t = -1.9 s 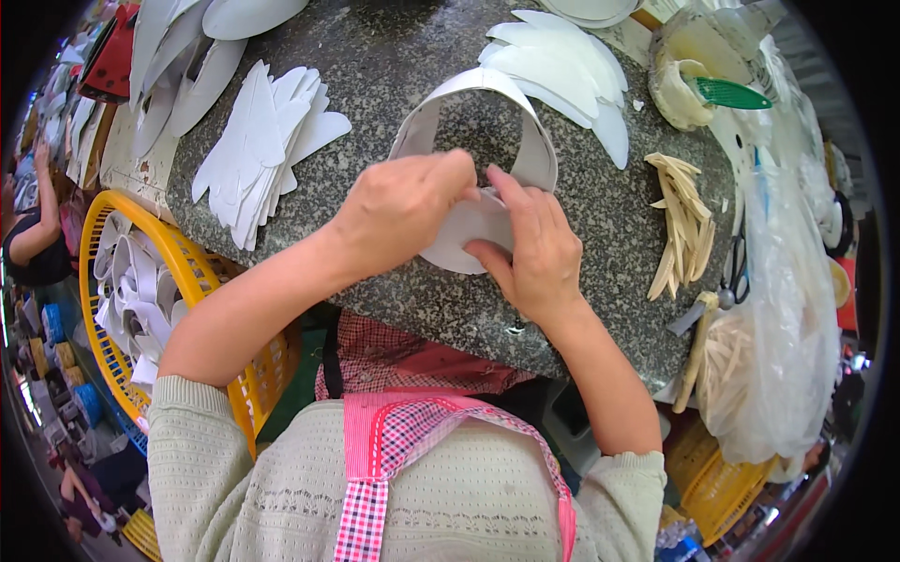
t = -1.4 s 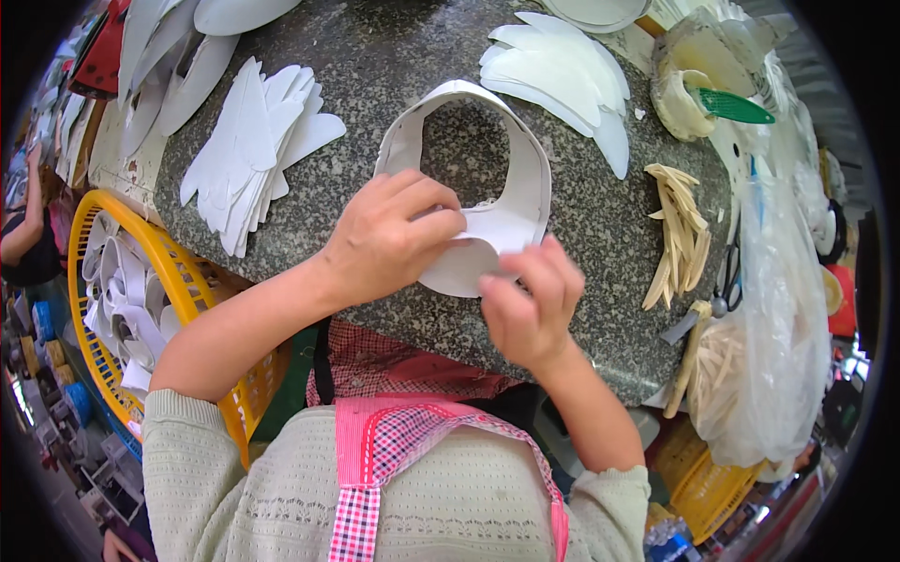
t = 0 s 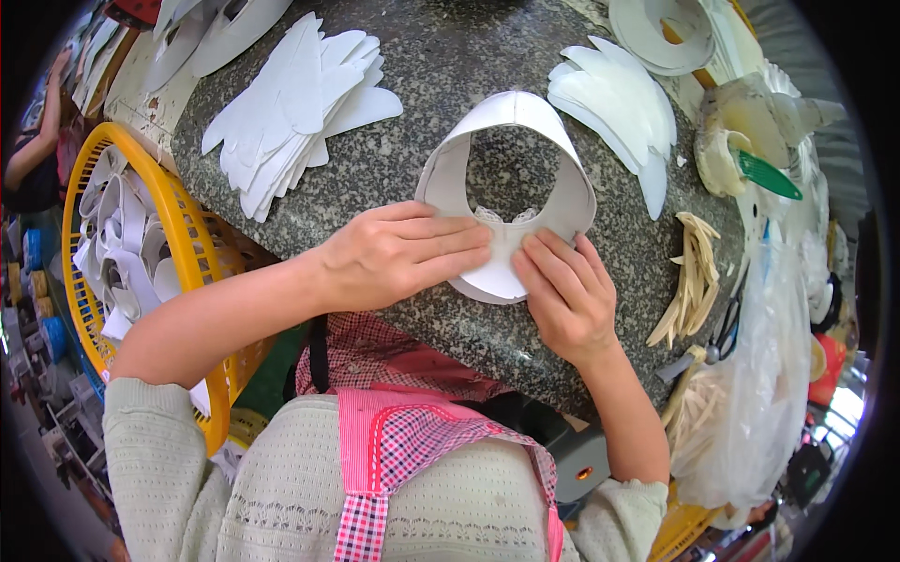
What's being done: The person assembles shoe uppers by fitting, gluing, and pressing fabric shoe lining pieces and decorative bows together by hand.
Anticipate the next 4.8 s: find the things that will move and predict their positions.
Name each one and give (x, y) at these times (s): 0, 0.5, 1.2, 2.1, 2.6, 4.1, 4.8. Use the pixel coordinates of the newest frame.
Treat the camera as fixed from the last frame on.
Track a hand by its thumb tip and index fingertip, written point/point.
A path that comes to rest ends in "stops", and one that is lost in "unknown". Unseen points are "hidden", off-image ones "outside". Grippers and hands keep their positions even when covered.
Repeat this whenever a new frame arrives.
white shoe upper with sparkly bow: (506, 218) (528, 203) (511, 191) (615, 241) (568, 345) (568, 171) (574, 175)
left hand: (442, 264)/(479, 245) (429, 259)/(471, 233) (393, 175)/(445, 167) (567, 290)/(669, 49) (641, 314)/(603, 282) (541, 208)/(535, 199) (570, 227)/(571, 212)
right hand: (532, 290)/(521, 257) (545, 292)/(541, 259) (470, 355)/(480, 248) (638, 317)/(628, 275) (637, 303)/(619, 296) (565, 277)/(560, 253) (582, 265)/(588, 250)

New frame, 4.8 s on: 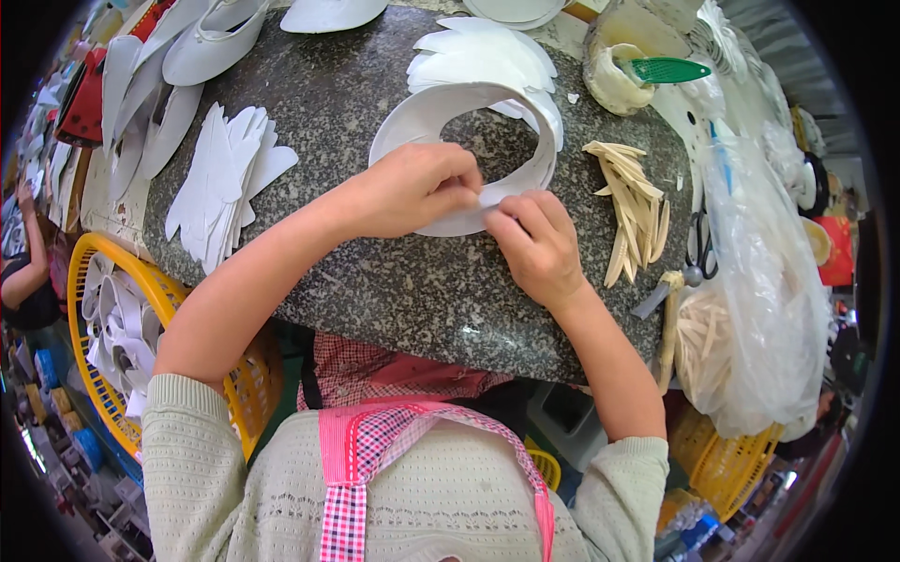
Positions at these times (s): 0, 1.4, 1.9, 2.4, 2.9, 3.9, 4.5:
white shoe upper with sparkly bow: (457, 155) (482, 182) (488, 157) (523, 266) (474, 283) outside outside
white shoe upper with bow and loose lining: (333, 13) (333, 13) (333, 13) (333, 13) (333, 13) outside (444, 197)
left hand: (470, 201)/(468, 188) (450, 285)/(471, 226) (454, 269)/(477, 215) (438, 218)/(419, 209) (467, 234)/(461, 244) (354, 29)/outside (407, 262)/(426, 217)
right hand: (501, 232)/(497, 216) (518, 258)/(510, 215) (525, 245)/(526, 222) (523, 266)/(551, 236) (553, 244)/(549, 268) (480, 53)/(464, 9) (480, 212)/(506, 167)

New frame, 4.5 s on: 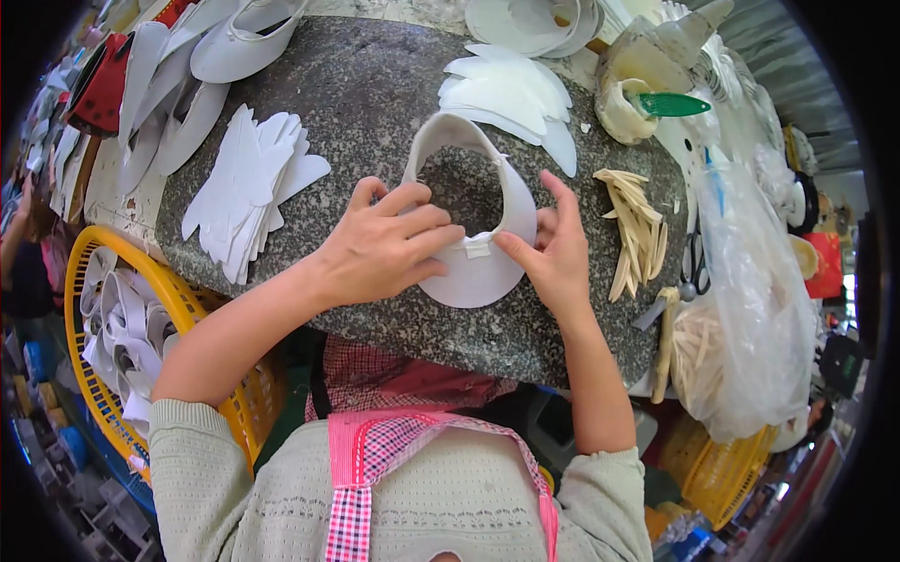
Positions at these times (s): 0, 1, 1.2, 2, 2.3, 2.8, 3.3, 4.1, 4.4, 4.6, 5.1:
white shoe upper with bow and loose lining: (471, 218) (452, 230) (452, 230) (447, 235) (446, 234) (441, 232) (552, 273) (515, 195) (547, 222) (534, 212) (505, 221)
white crescent toe stiffener: (492, 103) (446, 6) (426, 90) (444, 290) (444, 288) (436, 288) hidden hidden hidden hidden hidden
left hand: (432, 276)/(453, 236) outside (392, 57)/(409, 76) (414, 280)/(403, 247) (415, 284)/(405, 246) (384, 274)/(403, 239) (371, 361)/(383, 313) (433, 127)/(487, 76) (500, 272)/(526, 190) (490, 247)/(496, 205) (431, 135)/(451, 143)
right hand: (501, 233)/(523, 192) (520, 130)/(548, 84) (539, 134)/(534, 107) (487, 272)/(505, 248) (482, 278)/(498, 252) (497, 272)/(537, 241) (564, 299)/(553, 285) (535, 275)/(590, 252) (552, 241)/(530, 215) (534, 236)/(506, 216) (574, 249)/(554, 212)

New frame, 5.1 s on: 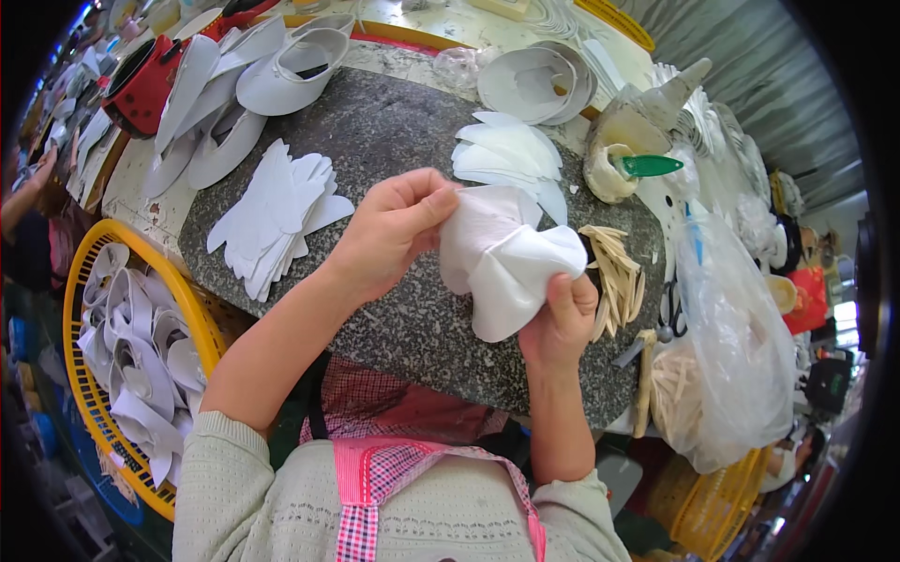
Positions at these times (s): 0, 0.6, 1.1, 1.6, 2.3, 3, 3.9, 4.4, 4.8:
white shoe upper with bow and loose lining: (506, 260) (486, 264) (469, 253) stops
long white heel stiffener strip: (277, 185) (277, 185) (277, 185) (273, 185) (186, 252) (146, 109) hidden hidden (136, 73)
left hand: (454, 185)/(467, 194) (316, 176)/(321, 148) (251, 247)/(261, 216) (257, 195)/(263, 175) (198, 191)/(191, 187) (121, 87)/(118, 84) (137, 79)/(143, 76) (141, 85)/(143, 83) (123, 76)/(121, 78)
right hand: (561, 283)/(546, 253) (480, 317)/(483, 307) (419, 344)/(442, 285) (299, 280)/(280, 239) (291, 272)/(270, 235) (324, 210)/(323, 169) (310, 261)/(304, 229) (311, 263)/(301, 235) (307, 257)/(298, 229)

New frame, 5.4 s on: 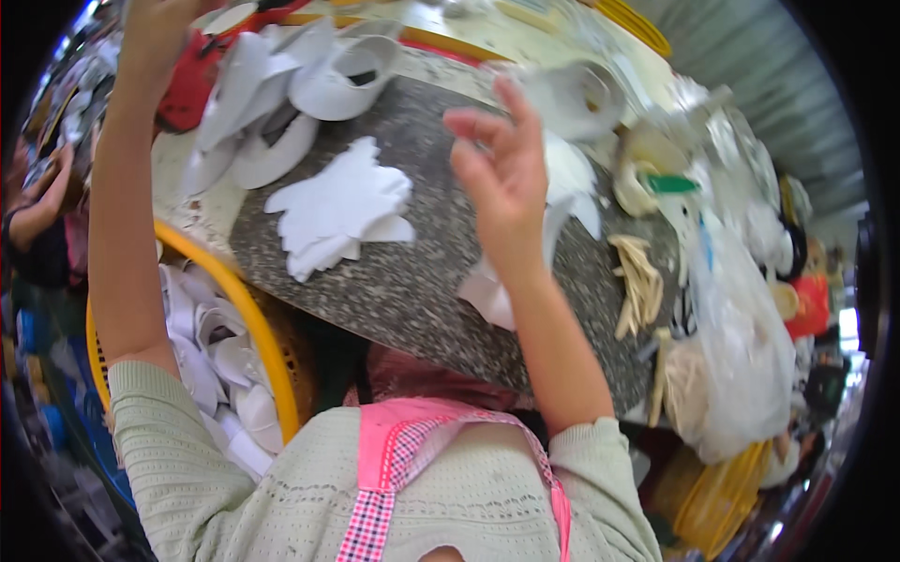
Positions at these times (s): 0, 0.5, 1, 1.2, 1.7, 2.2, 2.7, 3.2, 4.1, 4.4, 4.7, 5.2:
white shoe upper with bow and loose lining: (506, 281) (525, 268) (491, 253) (493, 263) (489, 340) (491, 296) (491, 301) (500, 262) (510, 250) (521, 237) (521, 238) (539, 266)
long white heel stiffener strip: (320, 106) (621, 284) (569, 322) (510, 325) (463, 303) hidden hidden hidden (482, 296) (506, 275) (506, 276) (512, 290)
left hand: outside (497, 286)/(496, 238) (483, 292)/(493, 289) (467, 288)/(481, 282) (436, 300)/(453, 290) (435, 285)/(443, 262) (419, 286)/(438, 261) (442, 277)/(445, 261) (451, 296)/(476, 277) (452, 283)/(476, 278) (463, 286)/(478, 265) (478, 272)/(500, 259)
right hand: (460, 158)/(501, 91) (591, 317)/(603, 298) (554, 327)/(568, 321) (507, 325)/(516, 313) (486, 300)/(495, 281) (494, 302)/(497, 291) (494, 298)/(497, 283) (496, 302)/(499, 293) (502, 283)/(511, 249) (508, 280)/(514, 242) (514, 270)/(531, 246) (515, 303)/(516, 278)

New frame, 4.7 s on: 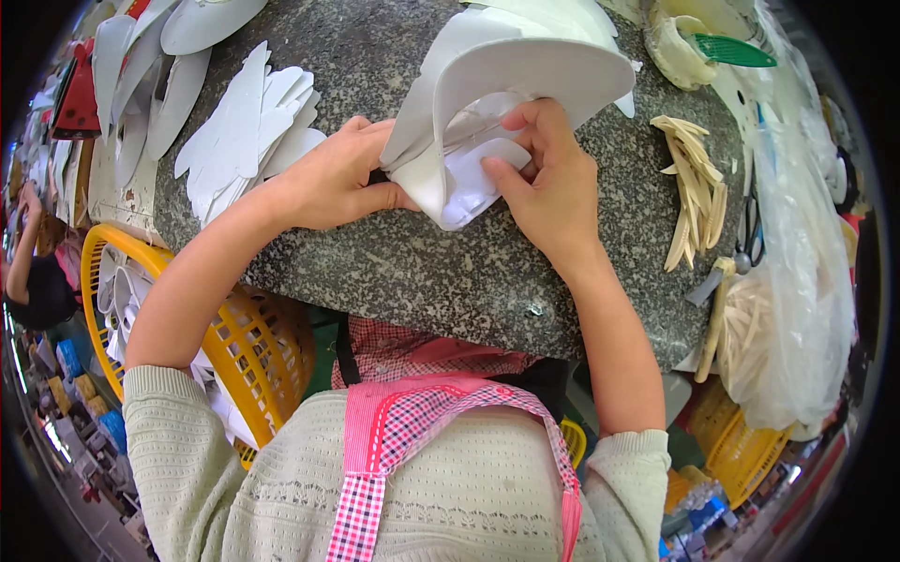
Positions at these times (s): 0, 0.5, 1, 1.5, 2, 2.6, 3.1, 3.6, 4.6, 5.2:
white shoe upper with bow and loose lining: (492, 112) (529, 153) (395, 124) (380, 174) (464, 135) (451, 166) (426, 190) (397, 194) (561, 218) (541, 169)
long white heel stiffener strip: (475, 176) (487, 197) (427, 200) (405, 214) (470, 198) (442, 210) (430, 227) (425, 229) hidden hidden
left hand: (410, 203)/(428, 166) (429, 177)/(458, 150) (385, 248)/(396, 232) (393, 269)/(403, 237) (413, 292)/(424, 247) (414, 290)/(417, 249) (397, 287)/(396, 256) (378, 280)/(398, 247) (524, 300)/(552, 202) (469, 239)/(493, 217)
right hand: (489, 164)/(509, 123) (496, 217)/(491, 178) (469, 214)/(454, 184) (448, 194)/(448, 184) (487, 138)/(492, 149) (466, 207)/(463, 194) (473, 226)/(457, 214) (491, 234)/(464, 214) (608, 313)/(627, 234) (731, 301)/(741, 290)

